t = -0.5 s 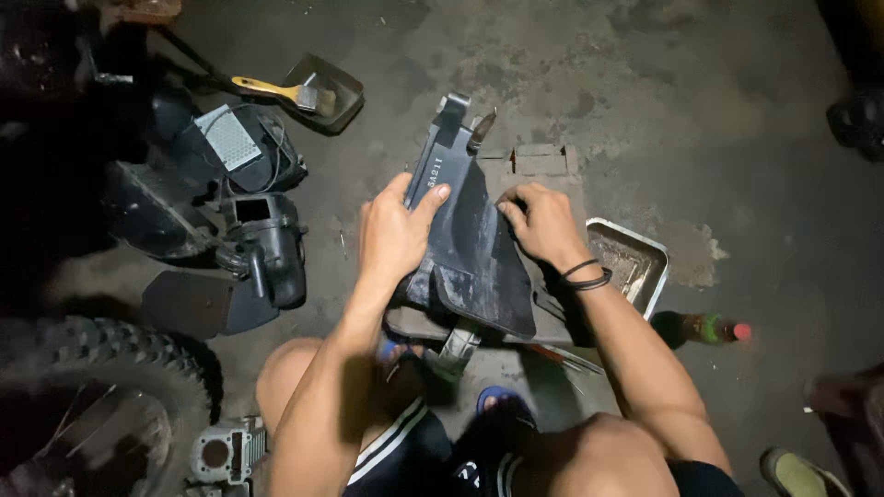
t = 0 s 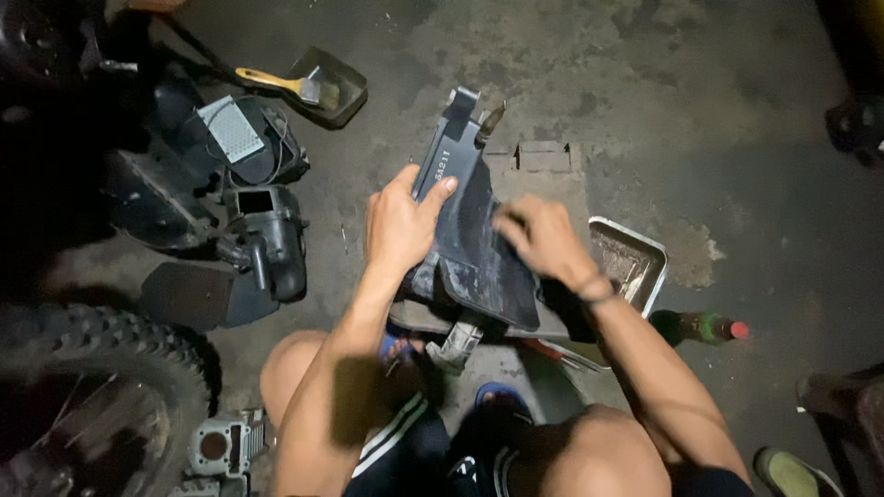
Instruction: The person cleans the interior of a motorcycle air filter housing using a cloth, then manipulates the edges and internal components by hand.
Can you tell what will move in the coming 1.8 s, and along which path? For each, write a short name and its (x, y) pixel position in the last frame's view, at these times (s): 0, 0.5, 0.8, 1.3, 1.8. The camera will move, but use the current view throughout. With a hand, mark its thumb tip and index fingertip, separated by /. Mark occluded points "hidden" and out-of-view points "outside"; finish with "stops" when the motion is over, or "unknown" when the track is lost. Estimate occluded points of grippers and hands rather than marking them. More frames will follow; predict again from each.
right hand: (495, 219)/(497, 217) (495, 230)/(501, 233) (495, 208)/(501, 207) (517, 249)/(524, 246) (538, 266)/(552, 266)

